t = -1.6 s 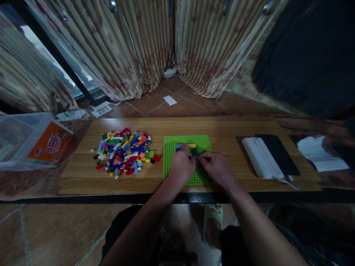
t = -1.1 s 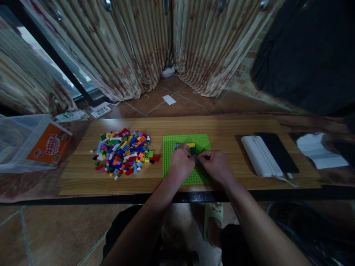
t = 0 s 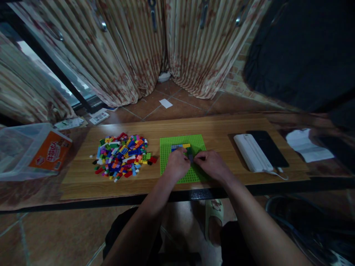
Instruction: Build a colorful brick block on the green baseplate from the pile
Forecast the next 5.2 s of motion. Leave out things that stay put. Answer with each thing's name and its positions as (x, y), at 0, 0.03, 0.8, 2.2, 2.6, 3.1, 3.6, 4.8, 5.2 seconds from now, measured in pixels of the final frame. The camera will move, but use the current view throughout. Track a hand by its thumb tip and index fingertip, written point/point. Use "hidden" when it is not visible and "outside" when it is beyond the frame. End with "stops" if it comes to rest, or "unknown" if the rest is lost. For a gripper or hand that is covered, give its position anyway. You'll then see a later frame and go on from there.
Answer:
small light blue brick: hidden hidden hidden (218, 160) (217, 158) (199, 156) (181, 164) stops
left hand: (186, 162)/(188, 153) (186, 162)/(188, 153) (186, 162)/(189, 158) (168, 150)/(170, 150) (168, 151)/(170, 151) (167, 152)/(169, 152) (168, 153)/(170, 154) (173, 162)/(173, 156) (176, 160)/(173, 157)
right hand: (196, 159)/(192, 162) (196, 159)/(192, 163) (196, 158)/(193, 162) (221, 152)/(218, 152) (217, 158)/(215, 158) (199, 158)/(198, 153) (180, 165)/(178, 165) (181, 164)/(176, 157) (198, 152)/(194, 148)

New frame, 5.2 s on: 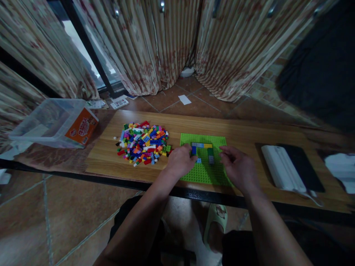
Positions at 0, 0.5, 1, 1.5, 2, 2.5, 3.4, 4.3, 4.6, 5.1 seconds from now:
left hand: (196, 158)/(192, 154) (199, 159)/(191, 151) (197, 160)/(190, 149) (199, 161)/(189, 149) (184, 151)/(185, 146) (148, 146)/(154, 140) (200, 156)/(201, 162) (195, 153)/(197, 156) (196, 155)/(198, 155) (202, 159)/(196, 152)
right hand: (222, 154)/(218, 149) (214, 158)/(208, 156) (201, 162)/(198, 161) (200, 163)/(197, 163) (201, 164)/(199, 163) (200, 164)/(198, 163) (206, 163)/(202, 155) (209, 162)/(205, 161) stops

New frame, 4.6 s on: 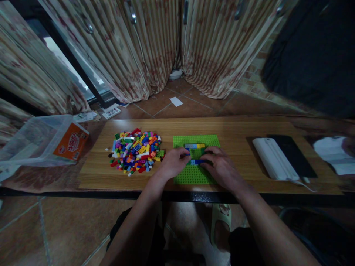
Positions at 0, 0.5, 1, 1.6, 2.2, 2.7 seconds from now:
left hand: (190, 157)/(192, 157) (196, 160)/(190, 154) (196, 161)/(188, 154) (194, 158)/(194, 154) (202, 164)/(202, 164) (201, 163)/(201, 166)
right hand: (203, 162)/(199, 162) (203, 162)/(200, 161) (203, 162)/(199, 162) (215, 153)/(211, 152) (208, 160)/(206, 160) (208, 161)/(205, 160)

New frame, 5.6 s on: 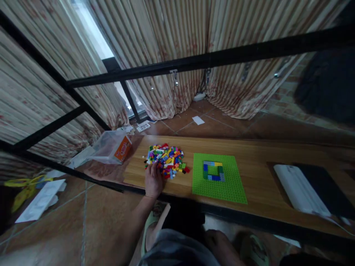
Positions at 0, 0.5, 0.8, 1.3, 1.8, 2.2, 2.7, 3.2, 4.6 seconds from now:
long white brick: hidden hidden hidden (159, 155) (175, 173) (176, 181) (178, 186) (180, 187) (179, 175)
green brick: hidden hidden hidden (163, 156) (175, 176) (173, 185) hidden hidden hidden
left hand: (158, 169)/(158, 162) (160, 171)/(160, 164) (160, 172)/(160, 164) (157, 173)/(158, 164) (173, 172)/(177, 172) (174, 181)/(179, 183) (176, 184)/(181, 187) (180, 184)/(184, 191) (152, 154)/(153, 151)

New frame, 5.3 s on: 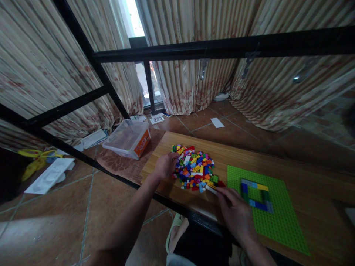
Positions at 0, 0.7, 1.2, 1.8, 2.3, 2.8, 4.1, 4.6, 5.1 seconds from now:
green brick: hidden hidden hidden hidden (214, 190) (260, 216) (252, 181) stops
left hand: (177, 161)/(181, 157) (170, 151)/(170, 147) unknown
right hand: (219, 194)/(215, 190) (222, 197)/(217, 192) (225, 199)/(219, 195) (236, 207)/(229, 202) (235, 215)/(233, 198) (262, 223)/(258, 207) (260, 186)/(251, 167) (259, 186)/(251, 168) (262, 184)/(256, 180)

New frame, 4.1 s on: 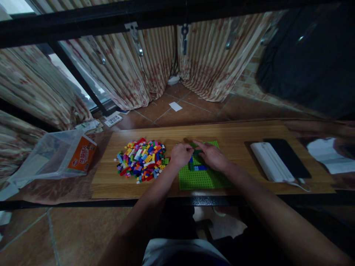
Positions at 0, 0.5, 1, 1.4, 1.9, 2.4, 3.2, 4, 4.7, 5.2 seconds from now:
green brick: hidden hidden hidden hidden hidden (183, 175) (132, 191) (134, 177) stops
red brick: (170, 164) (170, 164) (170, 164) (170, 164) (170, 164) (170, 164) (170, 164) (170, 162) (220, 159) (205, 150)
left hand: (192, 150)/(194, 150) (195, 150)/(195, 152) (194, 152)/(195, 151) (194, 152)/(195, 152) (195, 151)/(195, 152) (169, 160)/(183, 165) (134, 196)/(131, 183) (133, 181)/(133, 169) stops
right hand: (200, 154)/(191, 141) (200, 154)/(192, 142) (200, 152)/(196, 151) (199, 153)/(197, 152) (199, 152)/(197, 150) (223, 173)/(218, 170) (171, 187)/(167, 183) (171, 161)/(167, 159) (219, 161)/(220, 157) (206, 153)/(204, 151)

